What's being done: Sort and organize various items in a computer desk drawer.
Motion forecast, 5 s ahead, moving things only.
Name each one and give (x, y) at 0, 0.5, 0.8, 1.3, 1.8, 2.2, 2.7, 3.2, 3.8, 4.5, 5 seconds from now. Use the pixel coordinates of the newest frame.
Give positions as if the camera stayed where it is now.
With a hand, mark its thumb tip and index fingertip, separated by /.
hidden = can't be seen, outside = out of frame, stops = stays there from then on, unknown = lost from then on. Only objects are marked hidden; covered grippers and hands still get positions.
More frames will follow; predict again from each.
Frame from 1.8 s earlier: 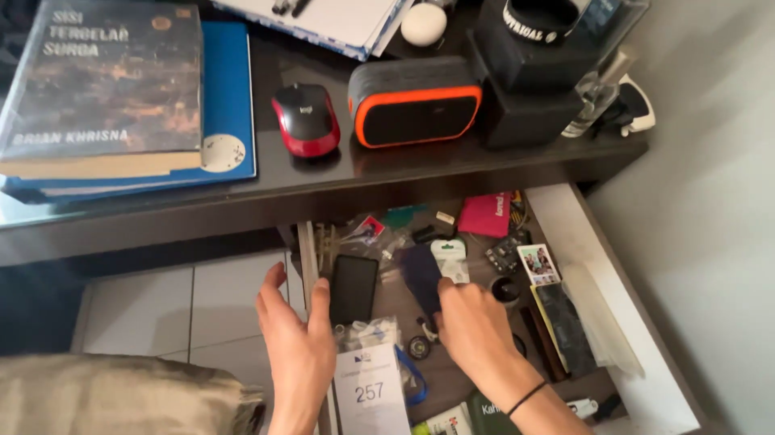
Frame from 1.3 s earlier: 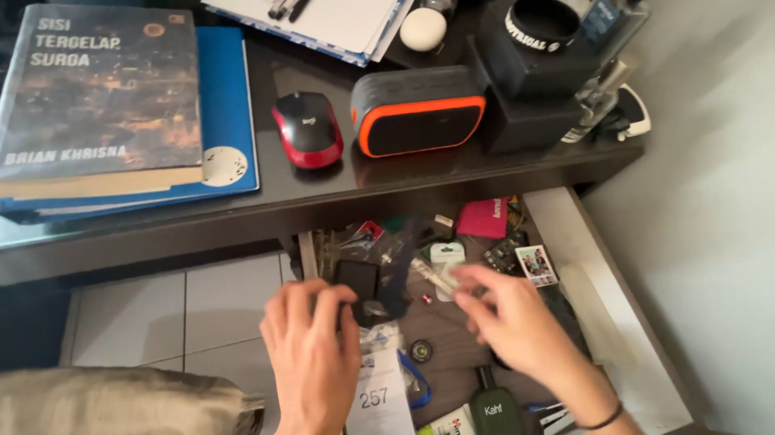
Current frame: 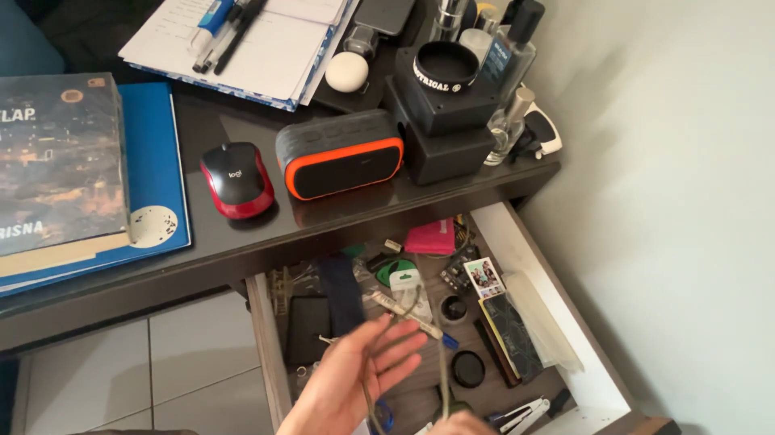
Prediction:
beige USB cable: (438, 350) (423, 337) (429, 350) (415, 369) (427, 363) (456, 354) (447, 353) outside hidden hidden hidden
red pouch with white lettering: (430, 238) (427, 260) (415, 275) (415, 275) (415, 275) (415, 275) (415, 275) (415, 275) (415, 275) (415, 275) hidden
left hand: (378, 312)/(398, 318) (410, 351)/(419, 333) (425, 394)/(425, 370) (376, 301)/(399, 306) (374, 322)/(388, 319) (381, 322)/(394, 329) (446, 319)/(463, 317) outside/(550, 388) unknown

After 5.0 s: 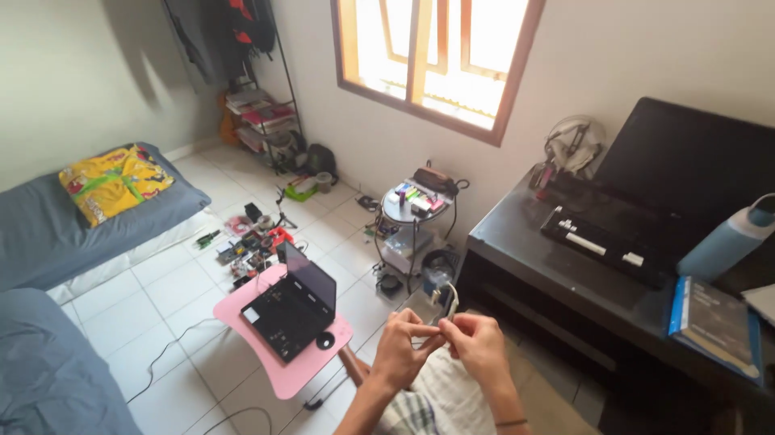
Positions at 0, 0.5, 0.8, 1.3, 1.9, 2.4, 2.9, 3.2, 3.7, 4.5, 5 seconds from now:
beige USB cable: (446, 308) (418, 268) (429, 238) (435, 239) (433, 272) (442, 278) (445, 285) stops
left hand: (442, 338)/(440, 329) (395, 247)/(404, 227) (424, 239)/(422, 213) (430, 228)/(433, 207) (434, 252)/(432, 247) (442, 268)/(437, 266) (443, 277)/(440, 264) (426, 292)/(437, 282) (433, 271)/(433, 272) (434, 271)/(434, 271) (425, 242)/(437, 245)
right hand: (442, 321)/(447, 337) (422, 263)/(423, 261) (436, 223)/(436, 224) (441, 219)/(438, 222) (466, 205)/(469, 206) (499, 254)/(502, 251) (473, 228)/(477, 229) (471, 226)/(474, 227) (470, 225)/(473, 226) (468, 217)/(472, 218) (474, 203)/(477, 202)

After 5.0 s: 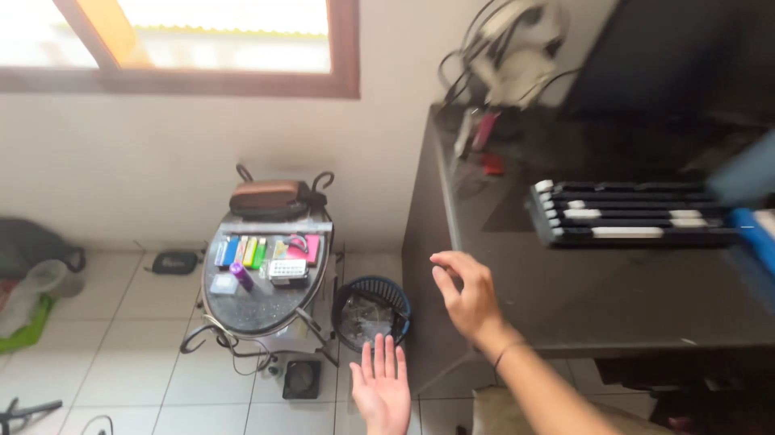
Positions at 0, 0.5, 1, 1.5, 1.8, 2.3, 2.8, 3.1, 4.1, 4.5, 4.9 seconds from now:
left hand: (349, 364)/(366, 342) outside outside outside outside outside outside outside outside outside outside
right hand: (433, 273)/(432, 264) outside unknown

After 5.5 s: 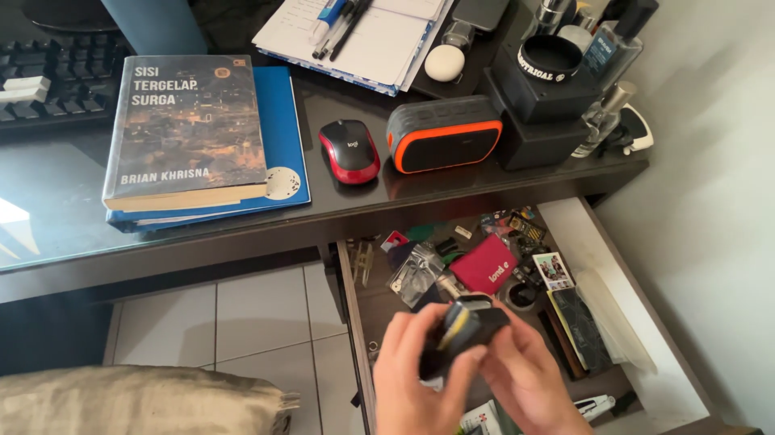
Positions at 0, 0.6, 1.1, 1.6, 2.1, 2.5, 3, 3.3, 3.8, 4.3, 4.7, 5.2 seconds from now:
black card wallet: (463, 334) (507, 361) (502, 363) (525, 377) (460, 348) (455, 360) (496, 357) (535, 349) (529, 354) (512, 331) (405, 300) (381, 292)
ID badge numbered 257: (409, 408) (409, 408) (409, 408) (409, 408) (409, 408) (409, 408) (409, 408) (428, 393) (431, 405) (417, 403) (413, 380) (400, 395)
left hand: (479, 352)/(447, 309) (518, 369)/(491, 332) (509, 372)/(487, 339) (558, 424)/(519, 367) (486, 371)/(438, 304) (495, 403)/(430, 303) (455, 341)/(445, 297) (407, 393)/(420, 341) (390, 390)/(401, 357) (387, 384)/(395, 371) (416, 383)/(394, 346) (417, 394)/(395, 352)
right hand: (504, 325)/(472, 304) (545, 341)/(497, 320) (527, 340)/(485, 316) (598, 340)/(491, 305) (511, 340)/(448, 319) (517, 356)/(460, 323) (501, 362)/(497, 338) (554, 348)/(554, 329) (547, 345)/(546, 327) (528, 321)/(528, 305) (409, 294)/(411, 267) (383, 285)/(392, 258)

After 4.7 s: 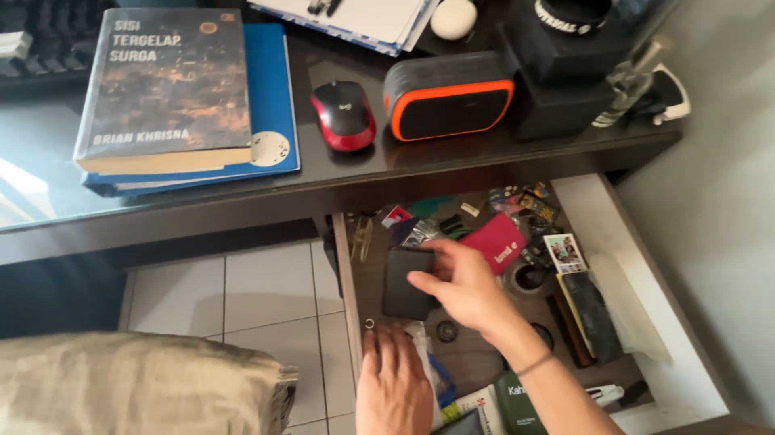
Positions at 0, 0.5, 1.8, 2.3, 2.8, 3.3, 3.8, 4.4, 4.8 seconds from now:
black card wallet: (409, 283) (384, 275) (375, 256) (386, 280) (389, 304) (379, 314) stops
ID badge numbered 257: (418, 369) (410, 383) stops
small silver ring: (369, 324) (369, 324) hidden hidden (485, 316) (472, 332) (473, 335) (479, 344) (483, 350)
left hand: (421, 368)/(398, 331) (421, 380)/(399, 337) (380, 300)/(367, 210) (383, 321)/(378, 227) (370, 313)/(380, 258) (366, 306)/(372, 254) (372, 300)/(372, 263) (366, 308)/(374, 252) (368, 308)/(382, 250)
right hand: (413, 277)/(416, 248) (386, 268)/(396, 240) (362, 329)/(367, 321) (435, 268)/(436, 263) (492, 313)/(489, 305) (475, 329)/(477, 323) (487, 335)/(477, 329) (452, 327)/(456, 323) (439, 332)/(448, 333)

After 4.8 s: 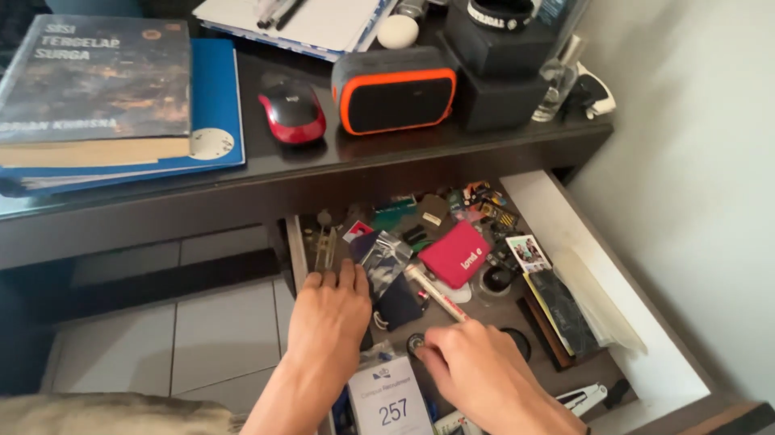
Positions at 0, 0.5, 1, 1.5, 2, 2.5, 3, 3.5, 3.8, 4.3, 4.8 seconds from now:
bunch of colorful stickers: (489, 205) (489, 205) (489, 205) (489, 205) (489, 205) (505, 220) (511, 222) (498, 218) (487, 220) (465, 273) (464, 273)
left hand: (337, 332)/(351, 264) (391, 265)/(398, 258) (397, 267)/(404, 259) (389, 247)/(399, 241) (388, 275)/(392, 266) (409, 285)/(418, 275) (503, 224)/(483, 211) (497, 212)/(484, 209) (483, 209)/(482, 196) (456, 259)/(463, 234) (465, 259)/(467, 243)
right hand: (420, 349)/(431, 351) (500, 307)/(485, 304) (545, 252)/(522, 241) (562, 241)/(525, 229) (536, 250)/(499, 216) (517, 224)/(504, 214) (528, 222)/(535, 225) (516, 214)/(515, 215) (512, 211)/(509, 208) (492, 215)/(494, 182) (489, 221)/(483, 199)

